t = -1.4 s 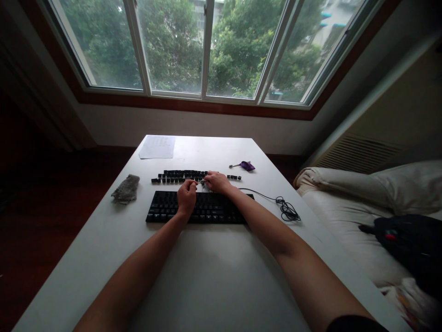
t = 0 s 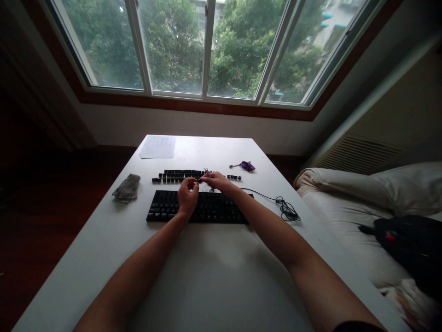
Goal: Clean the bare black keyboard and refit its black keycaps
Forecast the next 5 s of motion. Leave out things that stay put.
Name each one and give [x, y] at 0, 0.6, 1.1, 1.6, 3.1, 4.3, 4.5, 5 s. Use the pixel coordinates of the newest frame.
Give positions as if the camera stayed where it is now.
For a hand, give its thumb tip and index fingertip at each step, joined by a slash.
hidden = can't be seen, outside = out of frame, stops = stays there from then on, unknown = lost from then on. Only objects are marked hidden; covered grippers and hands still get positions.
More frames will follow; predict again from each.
metal wire keycap puller: [207, 174] [207, 175] [209, 175] [215, 173] [209, 179] [213, 176] [214, 180] [214, 180]
black keycap: [200, 181] [201, 181] [201, 180] [209, 180] [205, 180] [209, 180] hidden hidden
right hand: [201, 179]/[202, 182] [203, 179]/[203, 182] [203, 179]/[204, 183] [210, 178]/[209, 178] [207, 181]/[207, 178] [211, 179]/[212, 177] [211, 183]/[213, 180] [211, 182]/[214, 181]

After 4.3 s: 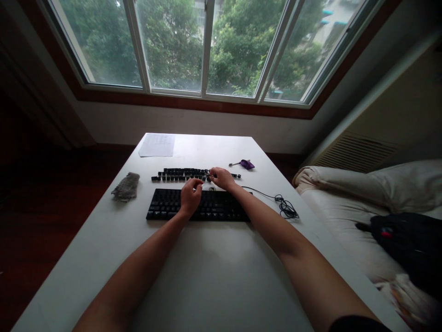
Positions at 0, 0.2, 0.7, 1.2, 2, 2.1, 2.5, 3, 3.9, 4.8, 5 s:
metal wire keycap puller: [212, 174] [213, 178] [213, 178] [211, 177] [215, 177] [215, 178] [213, 178] [218, 171] [234, 191] [241, 190] [236, 188]
left hand: [199, 185]/[203, 184] [200, 186]/[203, 185] [199, 186]/[203, 185] [200, 185]/[204, 185] [200, 186]/[203, 185] [200, 186]/[204, 185] [201, 185]/[204, 185] [201, 186]/[205, 186] [224, 221]/[223, 204] [220, 206]/[221, 198] [216, 200]/[217, 197]
right hand: [210, 178]/[211, 176] [210, 182]/[212, 179] [210, 181]/[213, 180] [208, 178]/[212, 179] [212, 179]/[214, 178] [212, 180]/[214, 178] [210, 179]/[214, 178] [215, 173]/[217, 175] [229, 193]/[228, 195] [237, 194]/[231, 192] [232, 192]/[226, 190]

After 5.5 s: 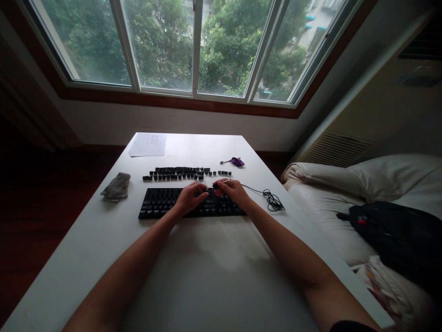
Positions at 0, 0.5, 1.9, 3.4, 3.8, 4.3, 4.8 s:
metal wire keycap puller: [219, 184] [216, 186] [225, 187] [210, 174] [210, 174] [223, 169] [231, 183]
left hand: [207, 194]/[208, 191] [204, 195]/[207, 192] [211, 199]/[213, 194] [208, 199]/[209, 199] stops
right hand: [219, 183]/[214, 184] [217, 182]/[213, 185] [225, 182]/[222, 187] [208, 177]/[210, 177] [208, 176]/[210, 177] [221, 166]/[219, 175] [228, 187]/[227, 187]

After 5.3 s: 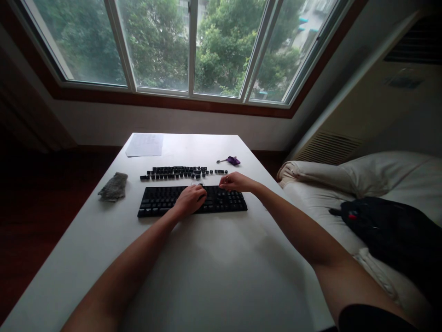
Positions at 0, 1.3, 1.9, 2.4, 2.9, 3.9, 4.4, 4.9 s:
metal wire keycap puller: [224, 181] [222, 182] [217, 184] [219, 184] [216, 184] [215, 175] [212, 174] [218, 169]
left hand: [205, 197]/[206, 198] [206, 196]/[206, 193] [203, 197]/[208, 189] [206, 194]/[209, 192] [204, 193]/[204, 188] [205, 196]/[206, 194] stops
right hand: [221, 189]/[221, 189] [217, 186]/[214, 186] [216, 183]/[215, 185] [218, 182]/[218, 185] [216, 186]/[213, 188] [213, 179]/[213, 175] [210, 177]/[211, 173] [216, 170]/[216, 174]

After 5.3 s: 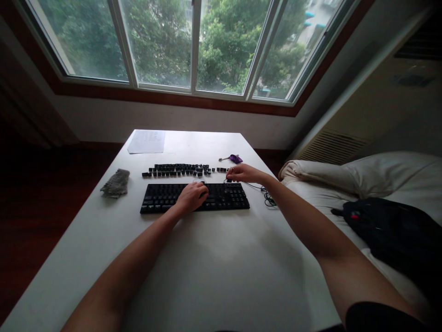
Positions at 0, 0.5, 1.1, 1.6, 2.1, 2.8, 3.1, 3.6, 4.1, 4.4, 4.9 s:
metal wire keycap puller: [229, 175] [228, 181] [234, 181] [221, 181] [217, 183] [220, 183] [221, 181] [223, 185] [215, 195] stops
left hand: [207, 195]/[208, 195] [207, 194]/[208, 195] [209, 196]/[211, 191] [206, 194]/[207, 191] [208, 192]/[209, 190] [204, 188]/[208, 185] [205, 187]/[208, 183] [206, 188]/[208, 185] [206, 191]/[205, 186] [208, 193]/[204, 192] [207, 192]/[205, 192]
right hand: [229, 178]/[228, 180] [230, 186]/[226, 186] [231, 185]/[226, 183] [219, 183]/[215, 183] [217, 182]/[215, 183] [221, 181]/[218, 182] [221, 182]/[218, 181] [221, 187]/[216, 186] [212, 197]/[209, 194] stops

